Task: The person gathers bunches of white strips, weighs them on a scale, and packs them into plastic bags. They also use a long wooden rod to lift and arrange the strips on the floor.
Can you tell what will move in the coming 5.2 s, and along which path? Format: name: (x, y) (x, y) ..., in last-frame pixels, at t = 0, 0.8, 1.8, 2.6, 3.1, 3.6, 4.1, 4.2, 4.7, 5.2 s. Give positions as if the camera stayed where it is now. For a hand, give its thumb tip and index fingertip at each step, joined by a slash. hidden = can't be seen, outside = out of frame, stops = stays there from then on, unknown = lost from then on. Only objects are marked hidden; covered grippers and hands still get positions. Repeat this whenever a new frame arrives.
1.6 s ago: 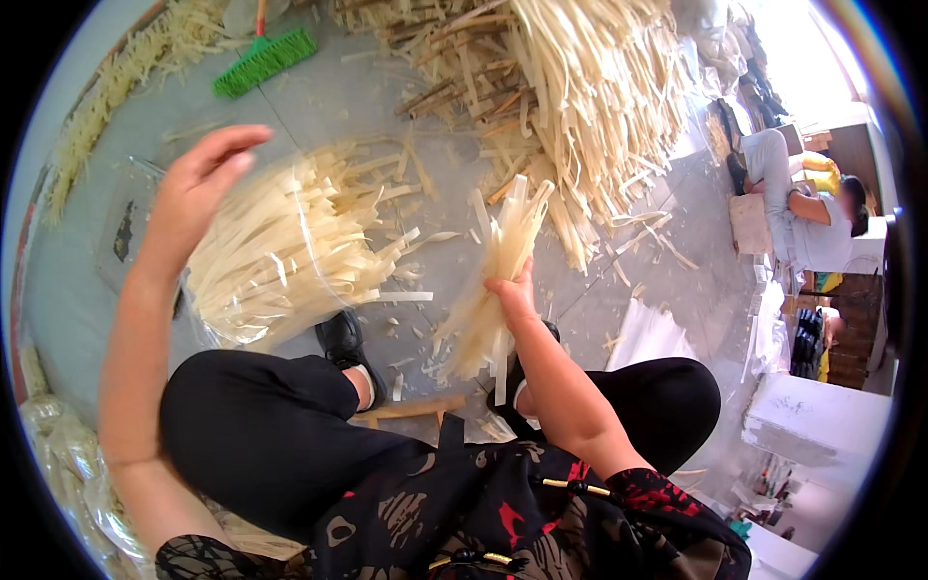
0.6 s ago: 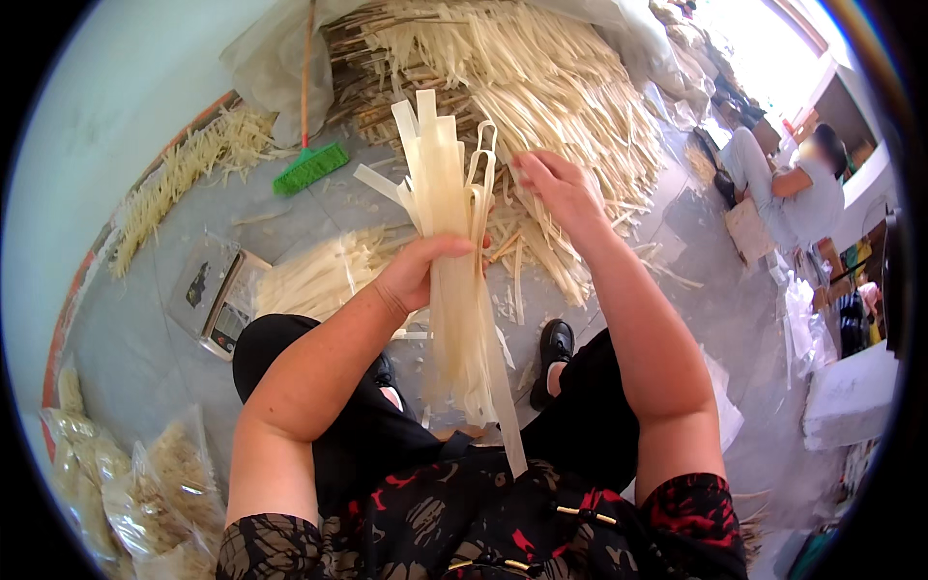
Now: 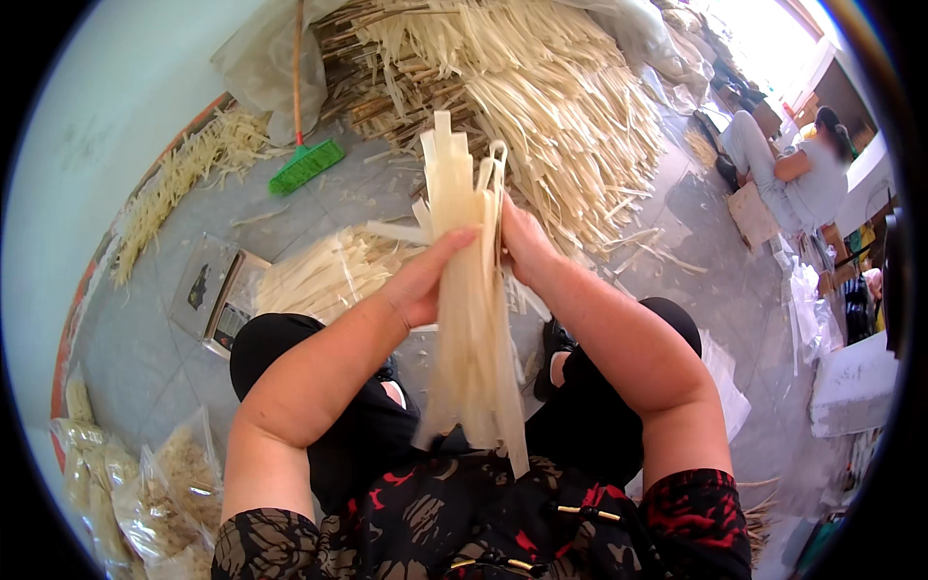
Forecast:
bundle of white strips: (470, 283) (461, 266) (472, 307) (432, 231) (418, 219) (372, 259) (389, 282) (385, 277) (357, 301) (338, 317)
clear plastic bag of white strips: (319, 275) (319, 275) (319, 275) (319, 275) (319, 275) (309, 304) (299, 299) (299, 300) (304, 309) (310, 307)
left hand: (469, 225)/(500, 241) (477, 239)/(494, 249) (508, 287)/(514, 281) (431, 177)/(428, 161) (333, 228)/(337, 240) (313, 283)/(320, 279) (320, 270)/(320, 277) (319, 269)/(317, 275) (324, 284)/(322, 290) (302, 276)/(299, 274)
right hand: (501, 176)/(469, 212) (474, 196)/(444, 220) (475, 182)/(471, 174) (426, 264)/(437, 188) (409, 235)/(414, 200) (382, 281)/(379, 241) (396, 286)/(359, 268) (387, 280)/(349, 266) (387, 285)/(358, 265) (360, 312)/(332, 310)

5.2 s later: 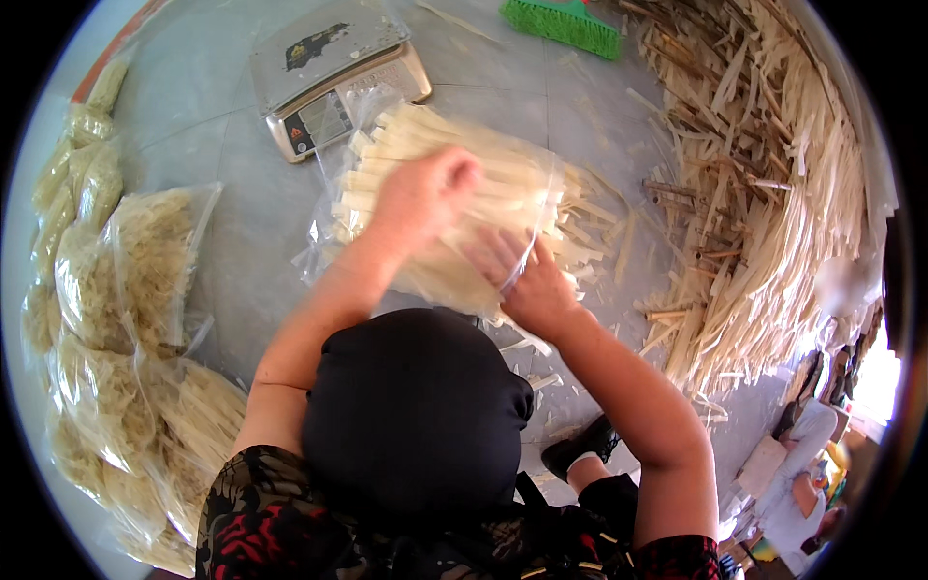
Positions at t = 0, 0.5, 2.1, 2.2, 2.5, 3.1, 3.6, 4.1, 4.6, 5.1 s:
clear plastic bag of white strips: (442, 200) (438, 212) (464, 214) stops
long wooden rod: hidden hidden (798, 269) (799, 275) (772, 294) (758, 257) (769, 321) (730, 404) (680, 383) (724, 393)
large bunch of looped white strips: hidden hidden (798, 295) (801, 299) (788, 307) (761, 276) (716, 318) (693, 421) (659, 377) (699, 392)
left hand: (480, 183)/(473, 166) (433, 240)/(426, 199) (574, 219)/(579, 216) (589, 221)/(592, 218) (703, 287)/(694, 280) (612, 221)/(586, 199) (384, 219)/(351, 206) (603, 217)/(605, 200) (673, 250)/(692, 224) (764, 257)/(744, 209)
right hand: (502, 280)/(472, 247) (489, 290)/(455, 258) (771, 281)/(759, 286) (771, 285)/(759, 292) (718, 306)/(699, 308) (633, 328)/(624, 325) (828, 432)/(818, 416) (770, 484)/(767, 459) (691, 489)/(690, 477) (701, 524)/(703, 513)

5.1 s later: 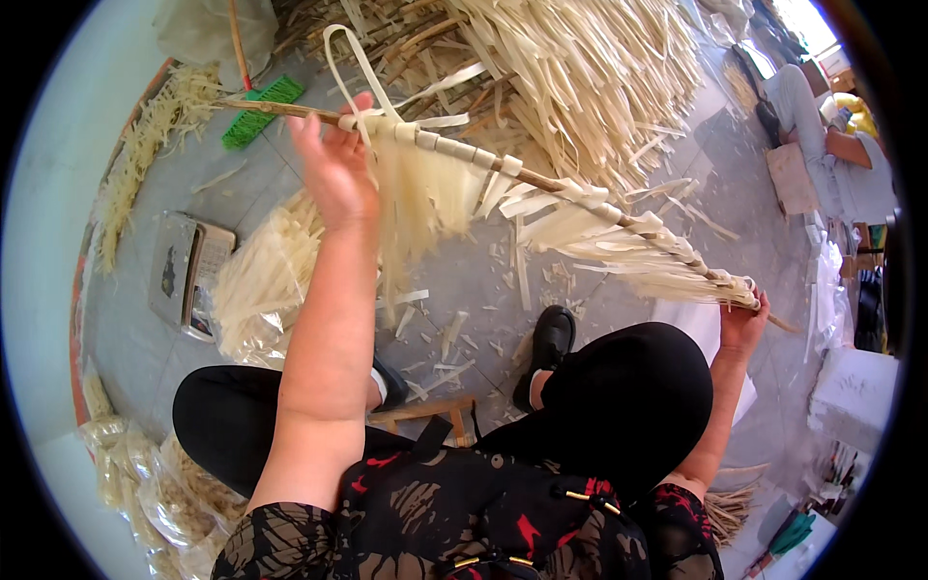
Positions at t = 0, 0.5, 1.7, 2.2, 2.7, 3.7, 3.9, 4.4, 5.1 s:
long wooden rod: (539, 181) (527, 238) (540, 228) (530, 274) (551, 285) (612, 327) (596, 333) (688, 345) (710, 421)
large bunch of looped white strips: (508, 210) (520, 245) (545, 239) (477, 272) (478, 264) (493, 288) (485, 286) (442, 280) (486, 272)
left hand: (319, 113)/(317, 102) (371, 178)/(393, 176) (420, 158)/(459, 175) (427, 212)/(414, 217) (550, 303)/(562, 287) (552, 303)/(554, 295) (539, 302)/(541, 296) (496, 280)/(499, 271) (553, 298)/(560, 295)
right hand: (763, 295)/(751, 284) (699, 298)/(675, 286) (661, 252)/(612, 246) (547, 309)/(540, 306) (576, 307)/(581, 299) (684, 366)/(689, 363) (593, 340)/(590, 343) (715, 356)/(713, 348) (682, 405)/(677, 379)

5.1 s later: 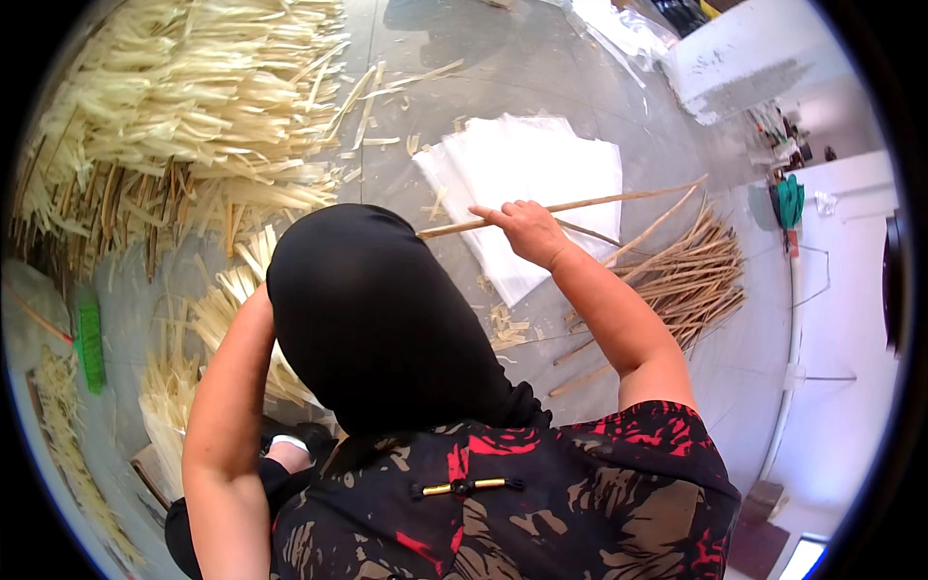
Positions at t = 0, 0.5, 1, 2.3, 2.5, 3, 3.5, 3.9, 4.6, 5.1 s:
large bunch of looped white strips: (249, 304) (268, 313) (284, 317) (239, 313) (228, 316) (197, 327) (214, 363) (185, 378) (124, 336) (161, 356)
left hand: (310, 268)/(318, 260) (240, 359)/(237, 348) (242, 339)/(233, 345) (233, 315)/(207, 308) (217, 314)/(190, 305) (160, 330)/(161, 300) (142, 368)/(154, 330) (108, 392)/(116, 342) (75, 381)/(88, 347) (174, 387)/(159, 351)
right hand: (517, 223)/(483, 211) (617, 235)/(617, 222) (220, 247)/(232, 226) (216, 303)/(225, 278) (206, 307)/(215, 273) (157, 319)/(157, 297) (203, 375)/(190, 322) (198, 402)/(159, 333) (127, 363)/(105, 316) (169, 377)/(143, 328)

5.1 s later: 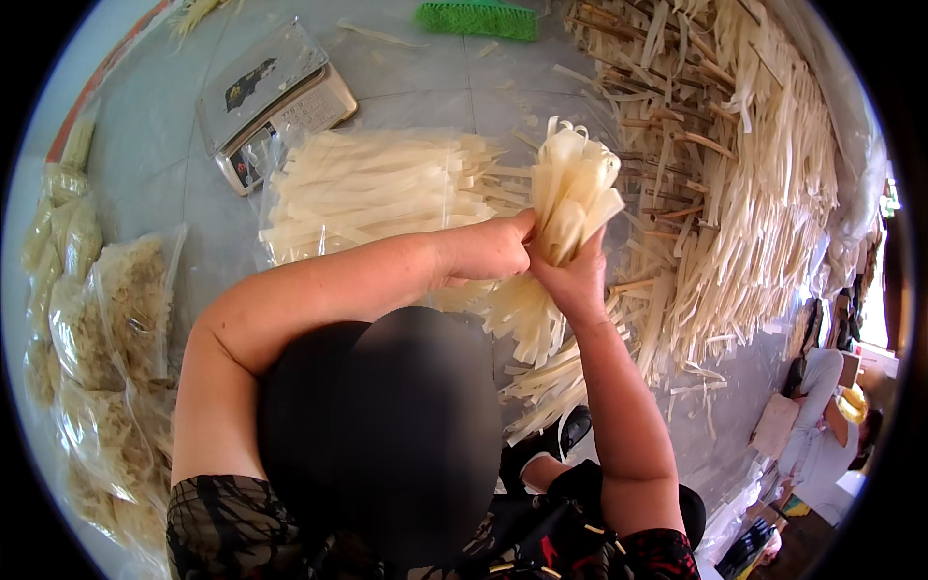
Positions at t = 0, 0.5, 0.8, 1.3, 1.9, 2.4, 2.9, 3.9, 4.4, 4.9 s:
clear plastic bag of white strips: (374, 203) (368, 205) (358, 215) (339, 206) (334, 204) (315, 208) (306, 211) (308, 209) (308, 207) (329, 217)
large bunch of looped white strips: (558, 239) (537, 221) (496, 204) (472, 229) (485, 197) (429, 219) (392, 208) (390, 205) (386, 194) (374, 198)
left hand: (523, 270)/(558, 226) (454, 224)/(438, 196) (398, 201)/(404, 200) (396, 201)/(398, 192) (405, 213)/(402, 200) (399, 220)/(402, 196) (409, 232)/(414, 225) (403, 239)/(407, 239) (384, 224)/(386, 218) (238, 216)/(249, 212)
right hand: (528, 247)/(589, 202) (524, 246)/(561, 181) (499, 234)/(534, 139) (485, 256)/(467, 183) (466, 212)/(439, 167) (421, 261)/(409, 235) (390, 244)/(374, 181) (357, 210)/(344, 173) (402, 238)/(376, 175) (470, 228)/(455, 176)

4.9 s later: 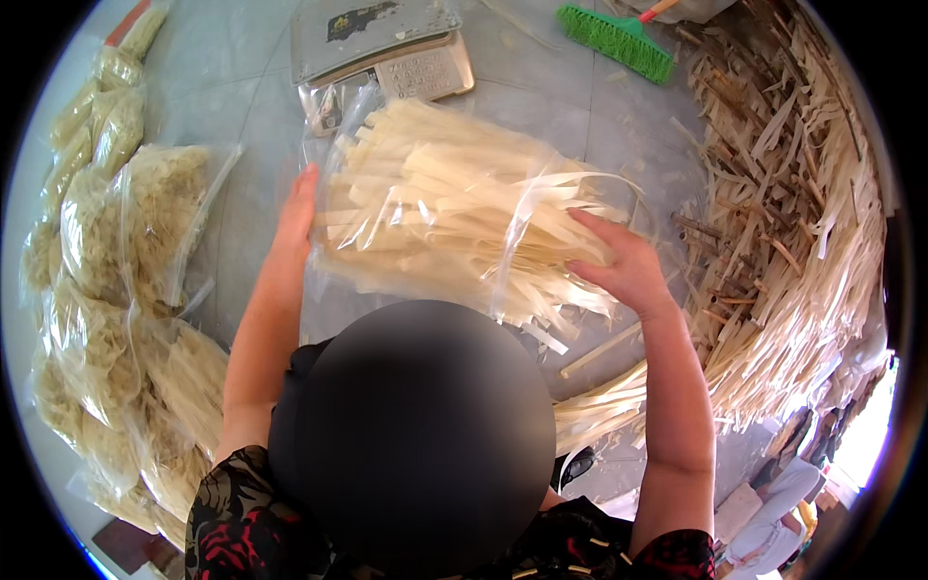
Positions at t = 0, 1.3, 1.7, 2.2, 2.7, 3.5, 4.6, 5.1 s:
clear plastic bag of white strips: (435, 206) (454, 200) (463, 205) (459, 204) (471, 204) (517, 222) (464, 202) (459, 196)
large bunch of looped white strips: (490, 203) (506, 218) (492, 203) (479, 201) (492, 198) (469, 185) stops
small bunch of white strips: (602, 406) (602, 406) (602, 406) (602, 406) (602, 406) (596, 399) (599, 280) (592, 267)
left hand: (317, 165)/(327, 162) (536, 252)/(561, 216) (426, 146)/(426, 121) (357, 134)/(360, 124) (393, 116)/(395, 103) (528, 234)/(530, 191) (532, 260)/(526, 249) (539, 258)/(528, 240)
right hand: (574, 267)/(575, 210) (591, 286)/(598, 257) (599, 286)/(602, 256) (615, 251)/(598, 236) (566, 285)/(574, 263) (584, 384)/(625, 406) (592, 326)/(625, 255) (595, 320)/(625, 253)

